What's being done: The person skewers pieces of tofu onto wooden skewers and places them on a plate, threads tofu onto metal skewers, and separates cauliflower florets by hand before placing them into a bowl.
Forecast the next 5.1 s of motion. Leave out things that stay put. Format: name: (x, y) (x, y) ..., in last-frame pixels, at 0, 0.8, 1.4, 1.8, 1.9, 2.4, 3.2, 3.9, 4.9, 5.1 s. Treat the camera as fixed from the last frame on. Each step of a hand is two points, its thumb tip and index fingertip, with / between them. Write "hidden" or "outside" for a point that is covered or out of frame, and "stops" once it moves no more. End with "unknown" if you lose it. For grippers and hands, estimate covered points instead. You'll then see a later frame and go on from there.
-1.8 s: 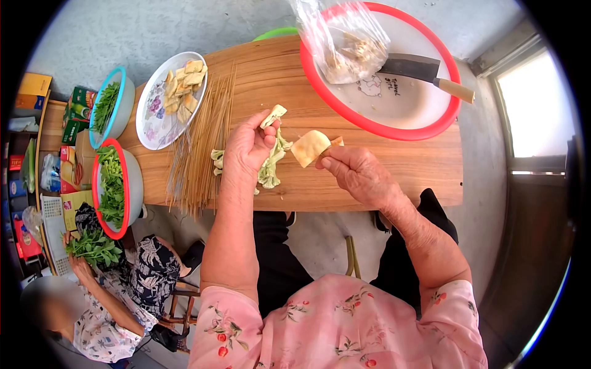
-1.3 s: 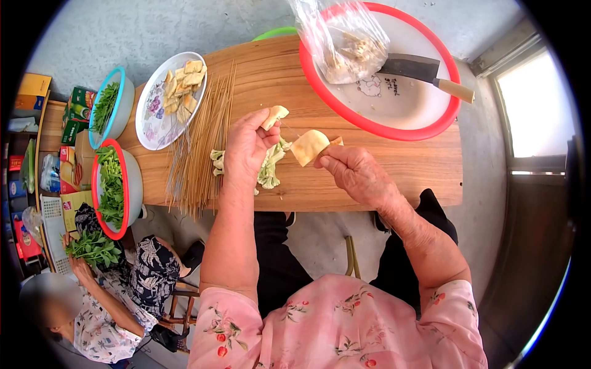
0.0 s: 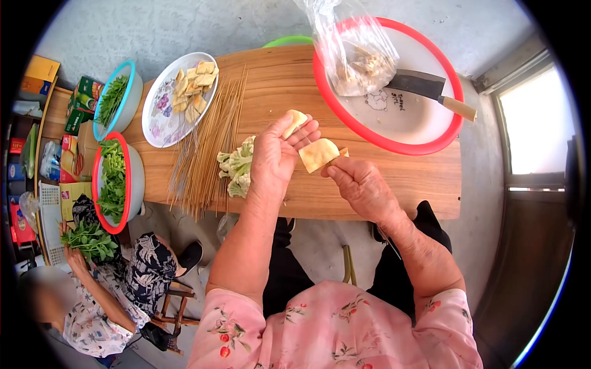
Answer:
wooden skewer with tofu: (319, 154) (330, 136) (317, 129) (321, 124) (329, 119) (399, 88) (186, 81) (196, 81) stops
pale tofu piece: (294, 123) (313, 114) (303, 110) (307, 102) (317, 94) (403, 64) (182, 69) (204, 71) stops
browned tofu piece: (344, 152) (344, 152) (344, 152) (344, 152) (344, 152) (344, 152) (344, 152) (344, 152) (323, 205) (326, 208)
left hand: (289, 115)/(297, 116) (321, 117)/(326, 111) (327, 120)/(316, 110) (316, 111)/(315, 103) (312, 112)/(318, 108) (364, 181)/(369, 186) (188, 118)/(190, 119) (193, 153)/(190, 148) (308, 217)/(319, 221) (317, 228)/(335, 230)
right hand: (330, 168)/(327, 172) (332, 156)/(326, 160) (327, 153)/(318, 162) (329, 152)/(321, 152) (337, 145)/(326, 145) (391, 113)/(375, 112) (329, 140)/(322, 134) (356, 155)/(353, 146) (335, 223)/(333, 220) (338, 243)/(339, 240)

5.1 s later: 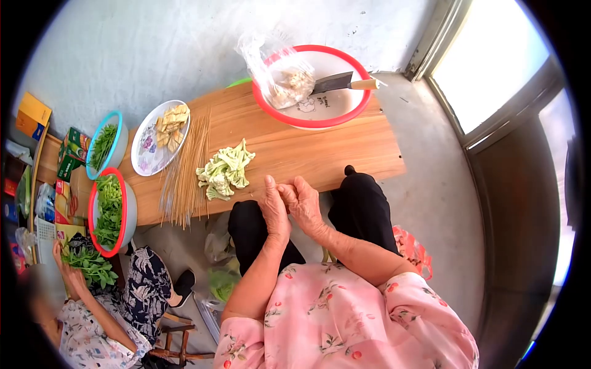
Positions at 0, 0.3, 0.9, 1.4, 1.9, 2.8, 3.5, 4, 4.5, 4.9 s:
browned tofu piece: (281, 185) (285, 189) (293, 195) (261, 210) (223, 227) (232, 242) (229, 241) hidden hidden hidden
left hand: (266, 177)/(284, 185) (282, 180)/(293, 188) (286, 180)/(291, 182) (289, 176)/(301, 176) (209, 218)/(216, 217) (224, 243)/(229, 243) (246, 246)/(247, 244) (231, 244)/(229, 241) (227, 219)/(211, 212) (213, 192)/(197, 167)
right hand: (283, 183)/(287, 187) (296, 180)/(299, 185) (296, 179)/(296, 186) (297, 172)/(295, 172) (301, 181)/(299, 175) (291, 199)/(292, 201) (290, 208)/(289, 206) (290, 205)/(291, 204) (297, 207)/(296, 203) (296, 208)/(296, 204)

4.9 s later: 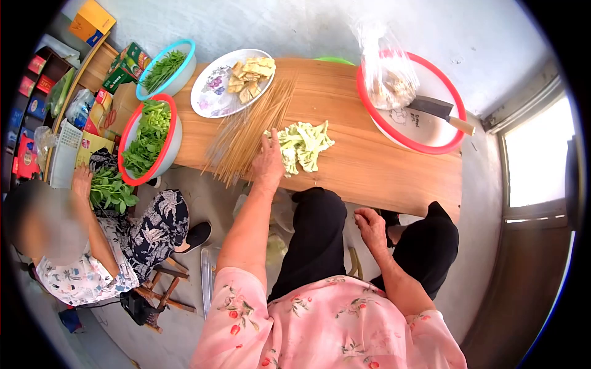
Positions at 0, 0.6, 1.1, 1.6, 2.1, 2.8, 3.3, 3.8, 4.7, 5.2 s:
pile of cauliflower florets: (301, 146) (308, 146) (338, 145) (340, 144) (340, 144) (338, 145) (341, 143) (332, 122) (407, 121) (407, 121)
left hand: (277, 164)/(270, 131) (286, 154)/(291, 132) (312, 153)/(323, 127) (286, 145)/(286, 136) (305, 160)/(308, 142) (327, 168)/(324, 121) (347, 152)/(335, 119) (345, 134)/(326, 96) (385, 116)/(388, 97) (318, 144)/(323, 114)
right hand: (357, 216)/(358, 212) (352, 217)/(352, 214) (347, 218)/(347, 214) (351, 217)/(350, 213) (369, 175)/(375, 163) (338, 129)/(349, 119) (339, 124)/(347, 121) (333, 98)/(345, 95) (426, 108)/(427, 107) (351, 179)/(363, 158)

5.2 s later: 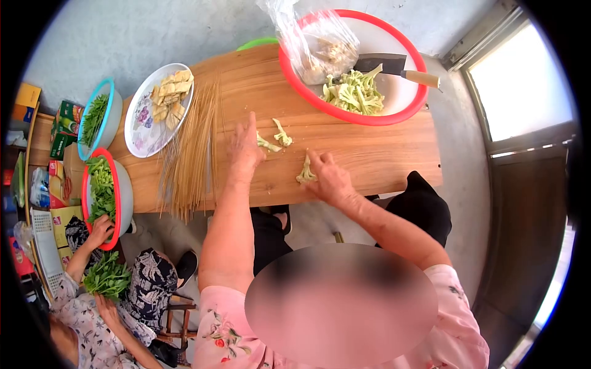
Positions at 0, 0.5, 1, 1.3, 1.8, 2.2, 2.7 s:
long-stemmed cauliflower floret: (306, 173) (301, 140) hidden hidden hidden hidden hidden
pair of cauliflower florets: (275, 138) (286, 139) (286, 150) (287, 149) (333, 85) hidden hidden
left hand: (259, 150)/(254, 115) (266, 152)/(272, 139) (270, 143)/(271, 139) (283, 160)/(279, 155) (315, 96)/(310, 98) (313, 75)/(304, 75) (290, 172)/(264, 147)
right hand: (306, 180)/(312, 153) (306, 158)/(309, 140) (372, 113)/(376, 101) (367, 113)/(369, 103) (388, 106)/(389, 98) (381, 121)/(384, 110) (363, 129)/(366, 116)

